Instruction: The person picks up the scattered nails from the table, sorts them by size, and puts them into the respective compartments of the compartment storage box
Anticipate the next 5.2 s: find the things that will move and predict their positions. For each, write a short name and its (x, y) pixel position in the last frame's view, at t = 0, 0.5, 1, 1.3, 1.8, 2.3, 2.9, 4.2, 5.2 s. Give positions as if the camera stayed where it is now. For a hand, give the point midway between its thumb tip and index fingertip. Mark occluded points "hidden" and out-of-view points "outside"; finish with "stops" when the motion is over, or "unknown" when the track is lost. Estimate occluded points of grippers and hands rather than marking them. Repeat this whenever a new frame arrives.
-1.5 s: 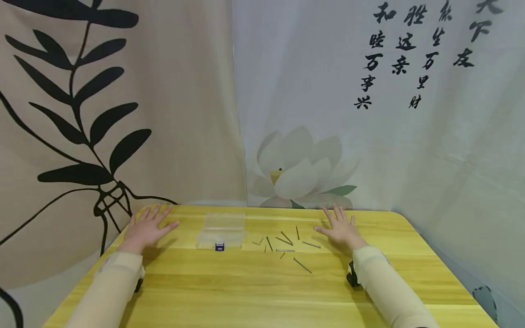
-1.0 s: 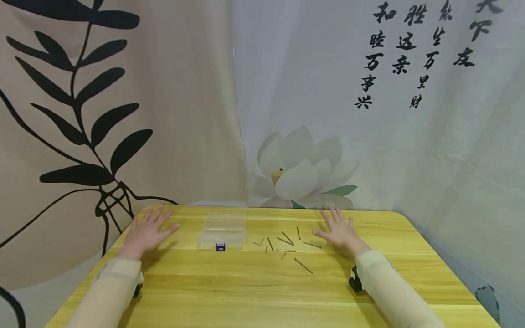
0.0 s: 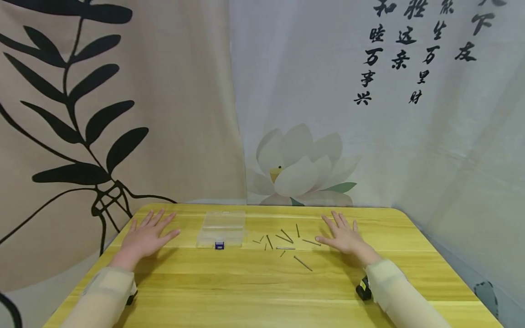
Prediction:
right hand: (315, 226) (312, 230) (312, 233) (313, 237) (313, 240) (313, 242) stops

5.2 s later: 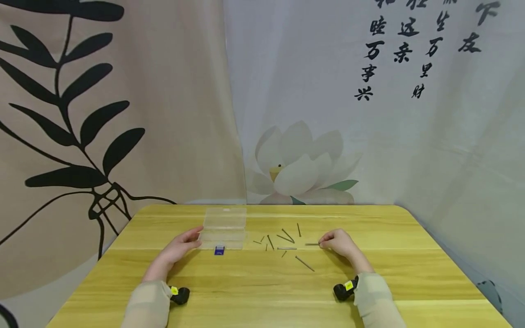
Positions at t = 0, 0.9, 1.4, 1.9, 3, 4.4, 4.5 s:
long metal nail: (313, 244) (310, 230) (308, 234) (300, 226) (258, 227) (234, 231) (237, 231)
right hand: (315, 244) (310, 230) (307, 234) (301, 226) (259, 226) (235, 230) (235, 231)

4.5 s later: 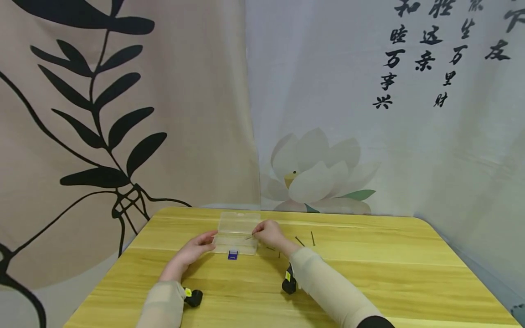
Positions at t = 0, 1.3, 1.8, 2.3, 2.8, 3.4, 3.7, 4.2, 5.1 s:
long metal nail: (313, 238) (313, 238) (313, 238) (314, 238) (316, 237) (319, 237) (319, 237) (317, 238) (320, 227)
right hand: (248, 236) (306, 234) (313, 236) (309, 238) (312, 239) (319, 241) (318, 241) (318, 241) (322, 231)

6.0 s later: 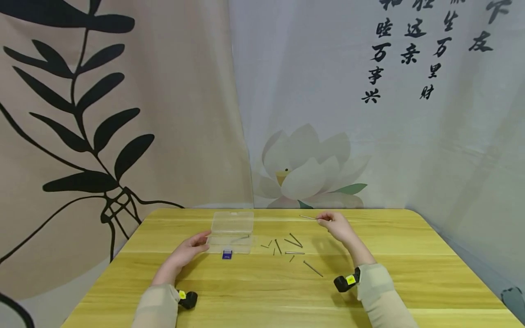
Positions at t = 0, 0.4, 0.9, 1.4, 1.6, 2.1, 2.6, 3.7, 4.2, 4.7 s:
long metal nail: (310, 218) (307, 219) (299, 220) (284, 219) (276, 221) (263, 223) (255, 228) (242, 237) stops
right hand: (313, 219) (311, 220) (303, 221) (287, 219) (280, 221) (267, 223) (257, 226) (244, 234) (248, 233) (275, 233)

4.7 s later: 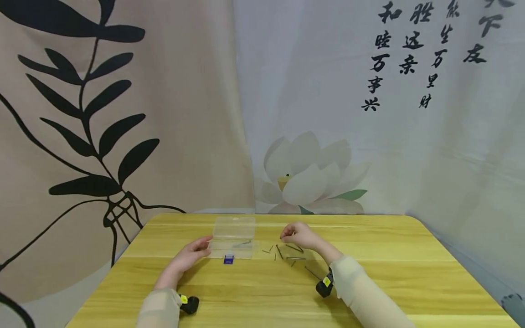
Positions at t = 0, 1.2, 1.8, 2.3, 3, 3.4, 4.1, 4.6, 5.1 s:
shiny silver nail: (296, 258) (296, 258) (296, 259) (296, 259) (294, 245) (292, 239) (283, 236) (269, 229) (253, 226)
right hand: (276, 239) (299, 256) (297, 259) (297, 260) (296, 244) (293, 239) (284, 236) (269, 229) (254, 226)

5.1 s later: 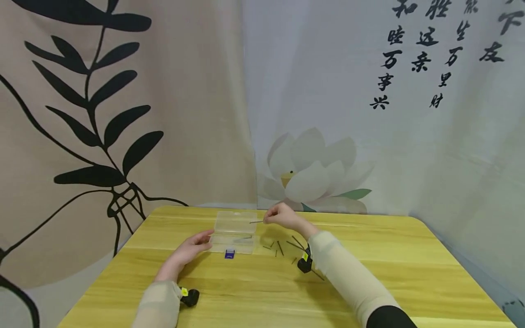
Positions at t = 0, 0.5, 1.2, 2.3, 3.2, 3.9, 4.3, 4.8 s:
shiny silver nail: (258, 221) (250, 230) (247, 235) stops
right hand: (258, 221) (251, 228) (251, 234) (251, 233) (265, 223) (291, 228) (298, 242) (300, 248)

